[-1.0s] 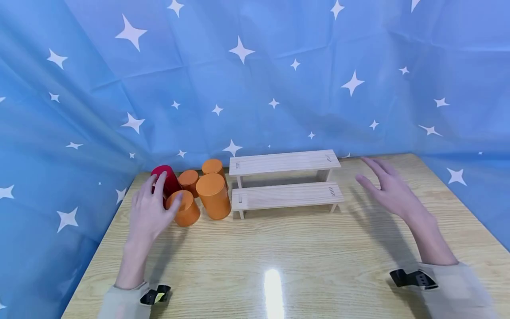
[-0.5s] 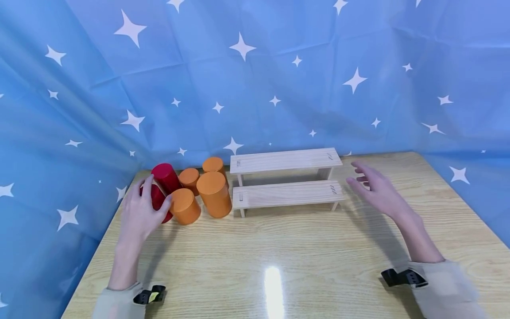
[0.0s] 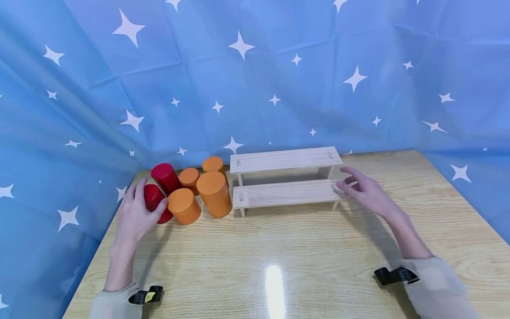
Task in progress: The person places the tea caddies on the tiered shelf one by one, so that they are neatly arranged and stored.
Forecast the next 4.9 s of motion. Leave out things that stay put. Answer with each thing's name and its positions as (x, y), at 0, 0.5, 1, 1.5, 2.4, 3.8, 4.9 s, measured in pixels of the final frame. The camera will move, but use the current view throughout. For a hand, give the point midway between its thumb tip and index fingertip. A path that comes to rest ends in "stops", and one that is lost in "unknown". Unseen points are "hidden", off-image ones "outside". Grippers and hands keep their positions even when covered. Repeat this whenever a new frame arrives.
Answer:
red cylindrical tea caddy: (157, 203) (157, 203) (155, 203) (153, 203) (140, 189) (169, 172) (235, 160)
left hand: (161, 191) (159, 194) (158, 194) (158, 194) (145, 182) (175, 166) (244, 154)
right hand: (346, 176) (340, 181) stops

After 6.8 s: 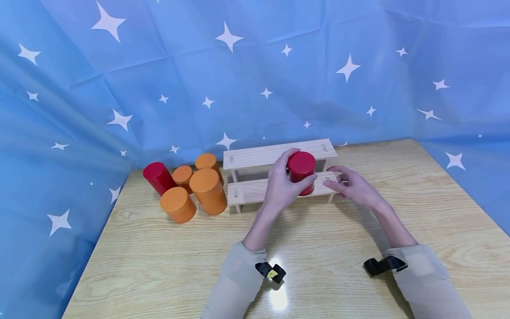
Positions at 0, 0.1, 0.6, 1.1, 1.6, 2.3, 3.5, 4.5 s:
red cylindrical tea caddy: (301, 173) (303, 173) (309, 171) (314, 170) stops
left hand: (314, 163) (315, 163) (320, 161) (326, 159) (327, 158) (320, 155) (296, 151) (266, 155)

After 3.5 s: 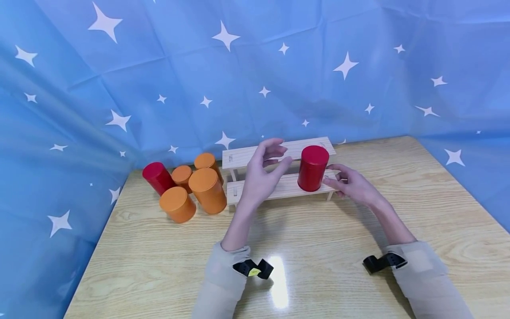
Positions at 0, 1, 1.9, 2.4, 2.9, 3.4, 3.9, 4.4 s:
short wide orange tea caddy: (178, 205) (178, 205) (178, 205) (178, 205) (178, 205) (178, 203) (176, 202) (168, 192)
left hand: (294, 150) (264, 153) (218, 173) (195, 179) (181, 189) (184, 196) (183, 196) (176, 186)

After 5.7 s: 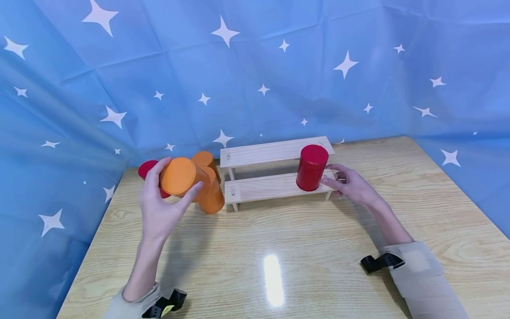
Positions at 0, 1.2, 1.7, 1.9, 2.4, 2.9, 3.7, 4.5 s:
short wide orange tea caddy: (184, 179) (248, 176) (263, 178) (267, 179) (271, 179) (277, 177) stops
left hand: (191, 173) (257, 169) (273, 172) (277, 172) (282, 172) (288, 169) (288, 168) (275, 164)

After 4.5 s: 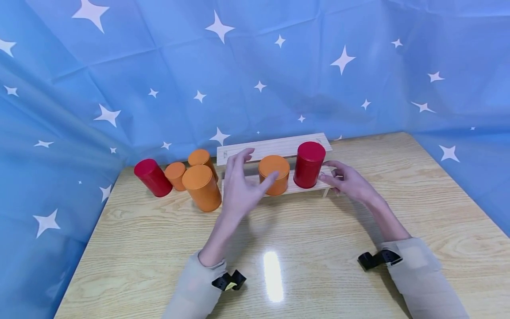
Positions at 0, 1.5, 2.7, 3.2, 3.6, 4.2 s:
large tall orange tea caddy: (202, 188) (202, 188) (200, 185) (206, 180) (218, 184) (226, 179)
left hand: (272, 162) (208, 173) (204, 173) (209, 170) (222, 173) (232, 167)

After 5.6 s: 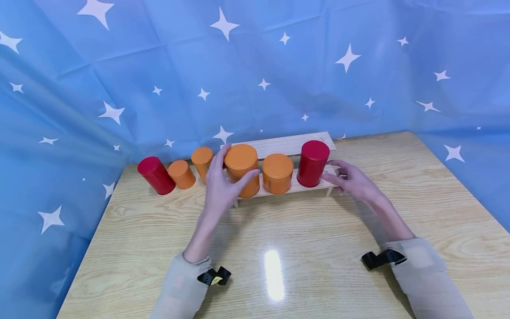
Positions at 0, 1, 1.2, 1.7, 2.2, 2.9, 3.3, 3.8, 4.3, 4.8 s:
red cylindrical tea caddy: (156, 175) (156, 175) (156, 175) (156, 175) (156, 175) (158, 174) (159, 176) (158, 179) (151, 171) (153, 162)
left hand: (249, 158) (209, 151) (200, 151) (178, 155) (165, 161) (152, 166) (155, 169) (156, 171) (151, 162) (151, 153)

